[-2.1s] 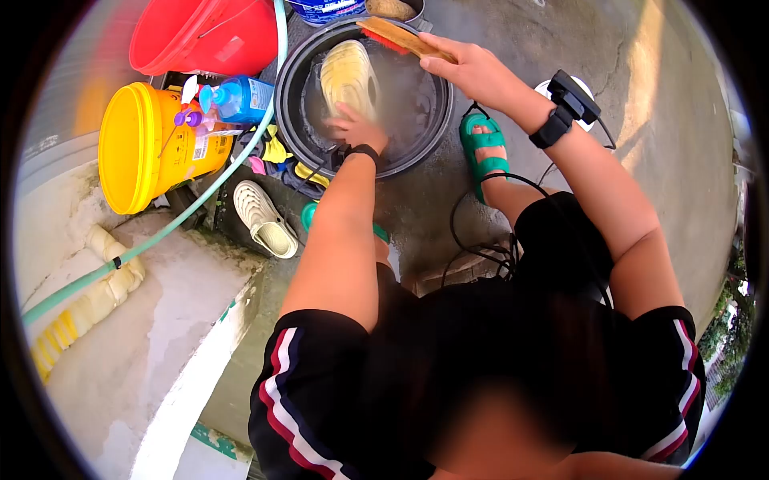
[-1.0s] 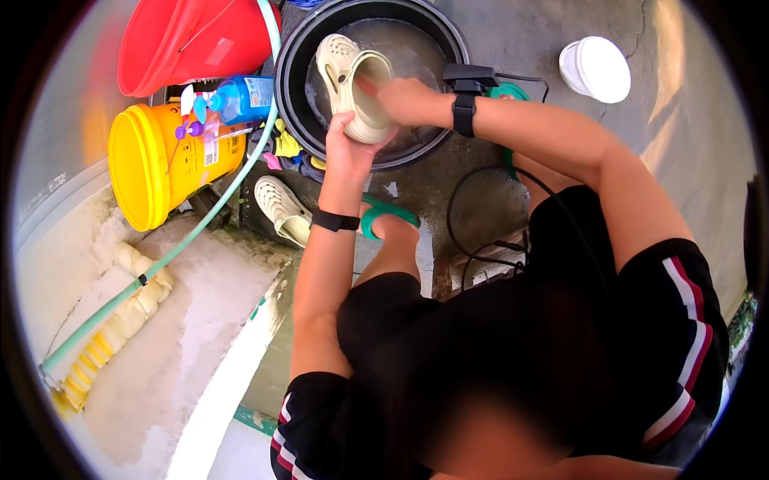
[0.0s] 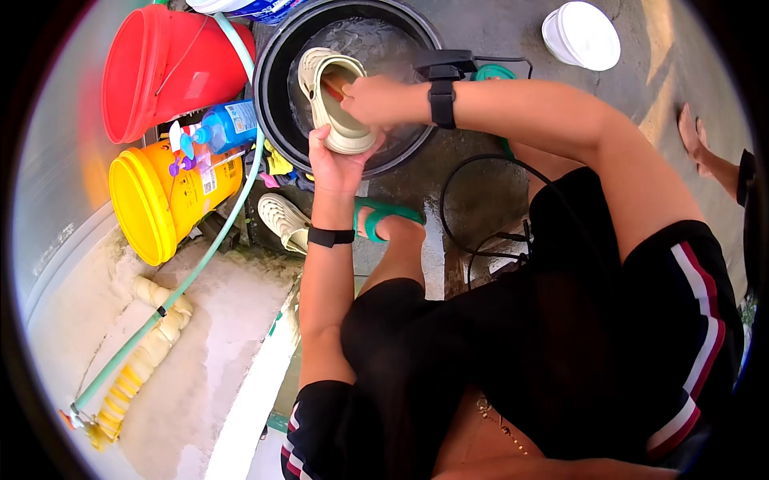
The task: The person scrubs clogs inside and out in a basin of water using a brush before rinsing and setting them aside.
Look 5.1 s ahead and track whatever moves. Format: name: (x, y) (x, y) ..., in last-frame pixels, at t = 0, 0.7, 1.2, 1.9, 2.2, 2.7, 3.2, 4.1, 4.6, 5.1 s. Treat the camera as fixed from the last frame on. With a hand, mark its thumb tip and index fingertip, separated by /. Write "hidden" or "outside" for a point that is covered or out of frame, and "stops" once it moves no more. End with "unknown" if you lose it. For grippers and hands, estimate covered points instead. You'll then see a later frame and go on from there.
cream clog: (335, 98) (324, 84) (321, 99) (236, 101) (235, 104) (259, 144) (336, 80) (322, 83) outside outside
cream clog: (285, 222) (285, 222) (285, 222) (285, 222) (285, 222) (285, 222) (285, 222) (244, 133) outside outside
wooden scrub brush with red bristles: (340, 91) (398, 71) (393, 75) (396, 88) (392, 91) (406, 88) (420, 86) (420, 86) (420, 86) hidden
left hand: (324, 126)/(348, 103) (372, 122)/(319, 103) (351, 123)/(328, 109) (318, 136)/(241, 137) (300, 147)/(233, 150) (287, 173)/(291, 127) (280, 209)/(286, 201) (262, 141)/(269, 129) outside outside
right hand: (347, 105)/(349, 103) (424, 89)/(421, 80) (421, 90)/(419, 84) (415, 95)/(415, 87) (415, 98)/(417, 91) (374, 113)/(370, 87) (352, 84)/(354, 86) (363, 79)/(368, 56) outside (538, 8)/(546, 19)

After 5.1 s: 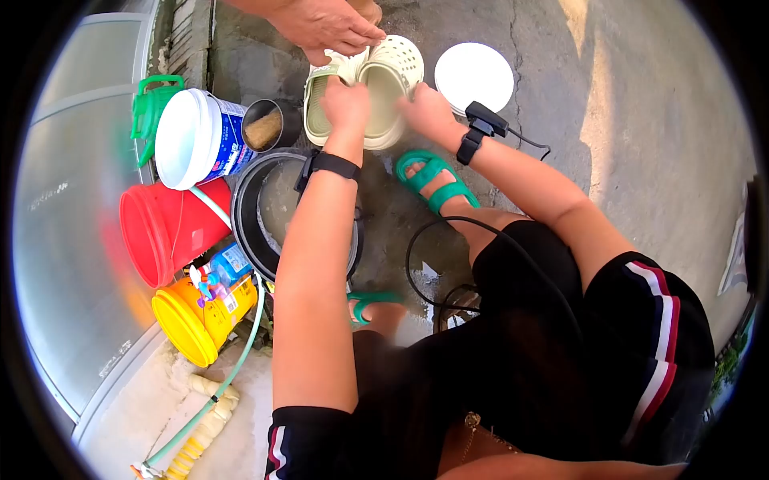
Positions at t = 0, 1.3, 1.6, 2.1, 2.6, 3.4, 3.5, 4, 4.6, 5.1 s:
cream clog: (388, 89) (412, 26) stops
cream clog: (327, 96) (446, 34) stops
wooden scrub brush with red bristles: hidden (310, 223) (292, 220) (277, 293) (322, 330) (283, 311) (276, 304) (270, 301) (265, 353) (111, 303)
left hand: (358, 85)/(345, 83) (265, 277)/(268, 271) (273, 285)/(276, 276) (269, 281)/(269, 275) (316, 324)/(316, 332) (281, 305)/(281, 307) (282, 301)/(280, 304) (270, 293)/(270, 295) (245, 336)/(253, 323) (200, 365)/(203, 347)
right hand: (401, 101)/(418, 101) (326, 215)/(306, 213) (304, 223)/(298, 210) (298, 290)/(293, 281) (308, 202)/(301, 201) (312, 187)/(304, 187) (312, 189)/(304, 189) (315, 182)/(307, 182) (251, 336)/(233, 342) (119, 305)/(114, 282)

